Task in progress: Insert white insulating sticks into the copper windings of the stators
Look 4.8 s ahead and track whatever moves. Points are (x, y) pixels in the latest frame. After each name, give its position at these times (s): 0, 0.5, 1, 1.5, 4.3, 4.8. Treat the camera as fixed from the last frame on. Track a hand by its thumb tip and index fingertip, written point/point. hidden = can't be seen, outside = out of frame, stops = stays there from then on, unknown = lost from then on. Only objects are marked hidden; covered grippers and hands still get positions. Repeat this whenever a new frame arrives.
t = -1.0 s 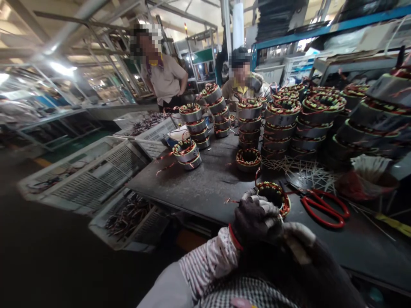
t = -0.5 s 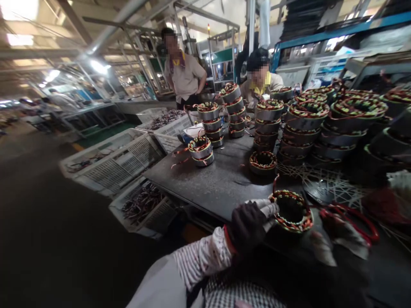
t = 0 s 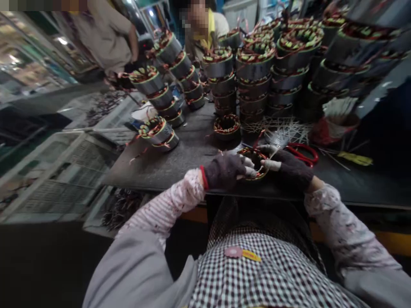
white insulating stick: (269, 157) (280, 153) hidden hidden hidden hidden
white insulating stick: hidden hidden (286, 159) (267, 169) (286, 148) (270, 124)
left hand: (249, 175)/(258, 179) (251, 177)/(256, 176) (254, 168)/(258, 165) (253, 165)/(254, 162) (243, 167)/(252, 166) (248, 170)/(252, 151)
right hand: (260, 163)/(256, 152) (323, 118)/(332, 114) (311, 179)/(310, 180) (269, 179)/(269, 177) (276, 149)/(279, 138) unknown

